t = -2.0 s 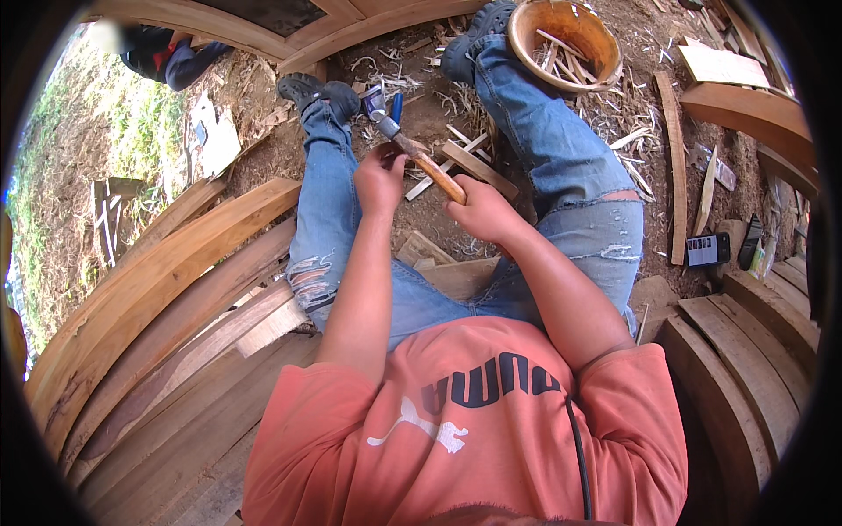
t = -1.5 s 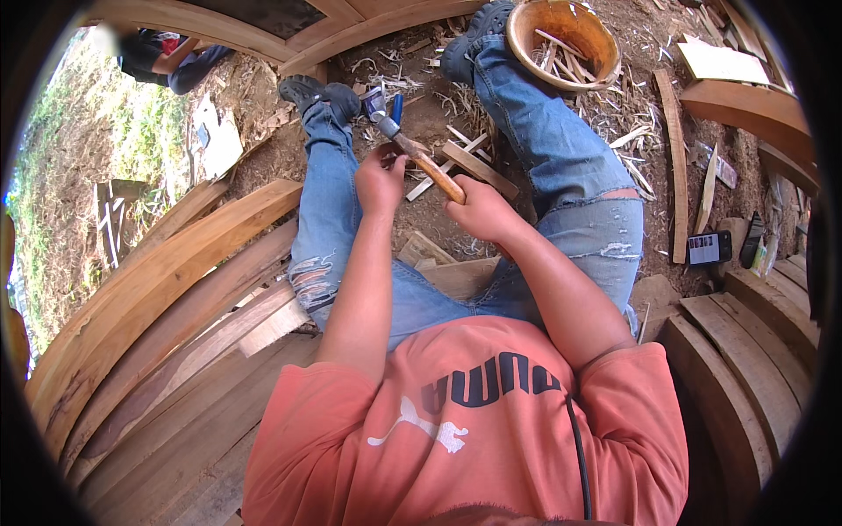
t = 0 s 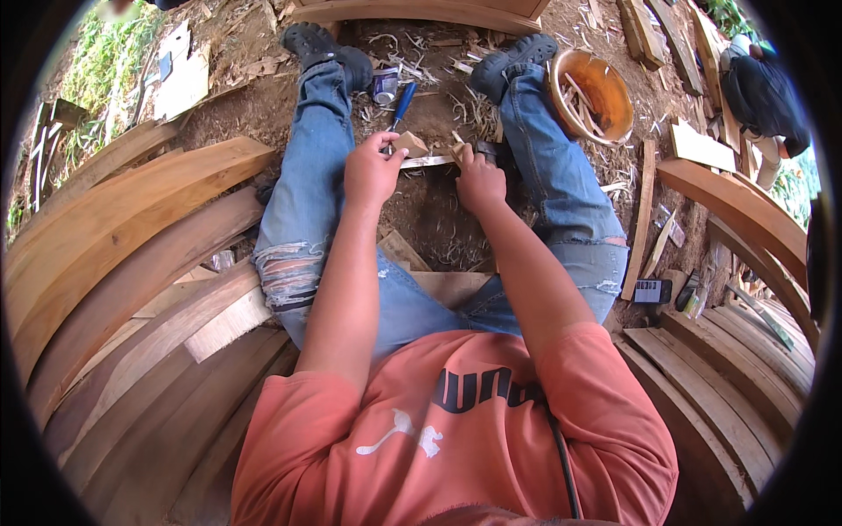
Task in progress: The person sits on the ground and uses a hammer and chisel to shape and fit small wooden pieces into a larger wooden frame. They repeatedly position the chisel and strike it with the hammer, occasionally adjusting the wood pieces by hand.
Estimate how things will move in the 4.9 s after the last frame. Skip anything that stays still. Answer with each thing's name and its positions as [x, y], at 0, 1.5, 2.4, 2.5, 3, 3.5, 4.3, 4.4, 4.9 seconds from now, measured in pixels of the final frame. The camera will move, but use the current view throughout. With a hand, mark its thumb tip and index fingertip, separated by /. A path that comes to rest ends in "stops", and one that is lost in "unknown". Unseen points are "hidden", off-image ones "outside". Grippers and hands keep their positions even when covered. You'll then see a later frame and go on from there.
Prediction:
wooden-handled hatchet hammer: [484, 155] [484, 155] [484, 155] [484, 155] [496, 191] [509, 192] [496, 225] stops
blue-handled chisel: [400, 112] [400, 112] [400, 112] [400, 112] [400, 112] [400, 112] [400, 112] [398, 112] [431, 133]
small wooden block: [409, 145] [428, 198] [428, 196] [427, 196] [432, 181] [440, 183] [422, 192] stops
long slotted wooden piece: [460, 154] [501, 201] [480, 208] [479, 209] [464, 191] stops
left hand: [404, 151]/[395, 138] [426, 205]/[423, 188] [427, 205]/[422, 190] [428, 203]/[424, 187] [434, 190]/[429, 174] [433, 191]/[435, 179] [455, 216]/[453, 198] [456, 219]/[453, 202] [441, 205]/[442, 195]
right hand: [463, 177]/[472, 162] [531, 184]/[528, 173] [482, 220]/[495, 197] [480, 221]/[495, 194] [488, 227]/[507, 200] [505, 212]/[503, 209] [427, 136]/[419, 125] [418, 122]/[410, 112] [460, 136]/[459, 127]

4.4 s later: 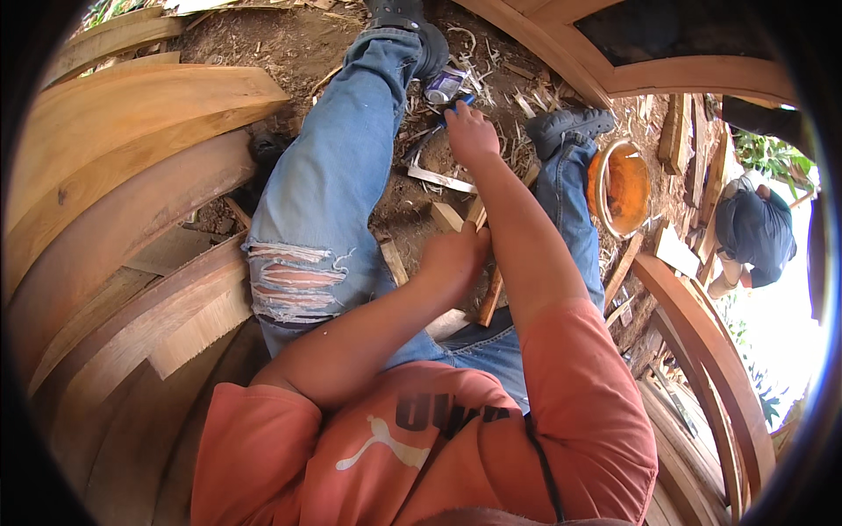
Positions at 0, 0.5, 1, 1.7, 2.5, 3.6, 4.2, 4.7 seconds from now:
blue-handled chisel: [445, 116] [472, 156] [559, 287] [558, 293] [560, 283] [562, 262] [548, 258] [545, 252]
small wooden block: [446, 218] [449, 214] [468, 212] [471, 210] [472, 214] [473, 210] hidden hidden
left hand: [471, 259]/[474, 240] [465, 242]/[469, 232] [464, 223]/[468, 204] [466, 222]/[469, 204] [469, 223]/[475, 205] [464, 218]/[471, 200] [458, 210]/[455, 195] [459, 210]/[453, 206]
right hand: [456, 134]/[452, 119] [494, 169]/[496, 159] [550, 301]/[564, 287] [540, 291]/[559, 278] [540, 270]/[559, 256] [531, 245]/[550, 235] [517, 250]/[535, 241] [512, 245]/[531, 231]

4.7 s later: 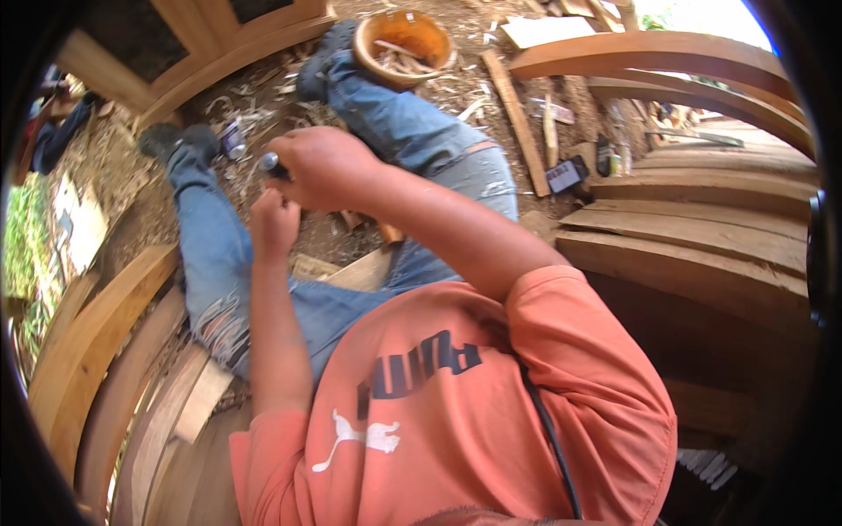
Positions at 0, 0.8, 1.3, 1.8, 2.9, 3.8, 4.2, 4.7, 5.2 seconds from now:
wooden-handled hatchet hammer: [387, 230] [371, 189] [367, 167] [416, 115] [421, 82] [406, 108] [398, 92] [244, 140] [230, 132]
blue-handled chisel: [274, 168] [270, 174] [281, 171] [315, 153] [316, 146] [311, 151] [307, 147] hidden hidden
left hand: [293, 197]/[286, 199] [298, 188]/[294, 180] [297, 189]/[292, 178] [308, 183]/[305, 176] [298, 181]/[301, 174] [296, 179]/[293, 173] [299, 182]/[293, 175] [285, 191]/[275, 187] [298, 159]/[301, 150]
right hand: [272, 187]/[283, 164] [362, 183]/[383, 166] [367, 187]/[373, 194] [436, 161]/[441, 155] [447, 153]/[461, 139] [443, 160]/[461, 144] [423, 155]/[438, 148] [273, 176]/[272, 148] [261, 173]/[270, 158]

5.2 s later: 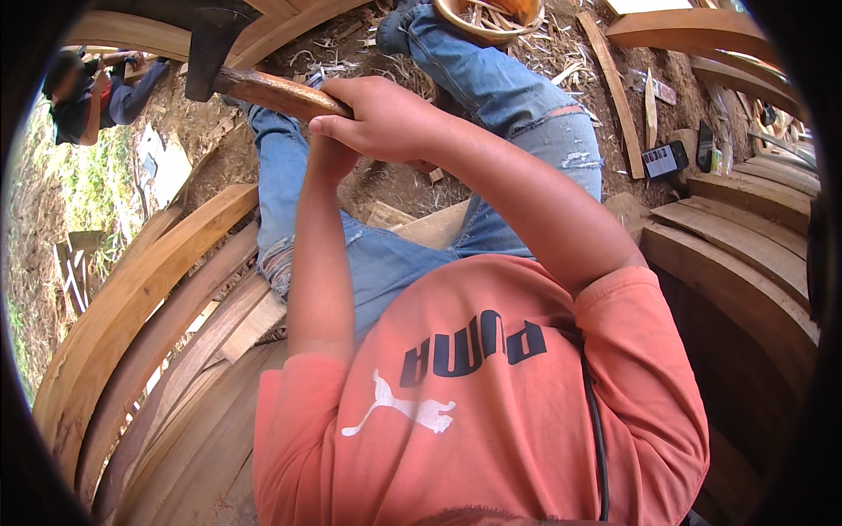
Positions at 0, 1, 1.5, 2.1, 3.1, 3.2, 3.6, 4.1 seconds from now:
wooden-handled hatchet hammer: [274, 92] [474, 31] [415, 26] [396, 49] [460, 154] [454, 160] [476, 199] [476, 199]
blue-handled chisel: hidden [346, 109] [332, 109] [330, 112] [319, 142] [319, 147] [407, 163] [453, 178]
small wooden block: hidden hidden [369, 149] [369, 149] [369, 149] [369, 149] [383, 152] [399, 156]
left hand: [366, 111]/[370, 102] [363, 94]/[366, 106] [356, 96]/[360, 110] [355, 96]/[358, 111] [345, 120]/[340, 140] [346, 126]/[341, 144] [412, 146]/[391, 136] [397, 176]/[378, 141]
right hand: [316, 126]/[330, 111] [491, 93]/[512, 91] [426, 86]/[461, 72] [408, 109]/[441, 83] [460, 165]/[473, 165] [454, 166]/[467, 159] [408, 148]/[418, 168] [473, 187]/[457, 180]

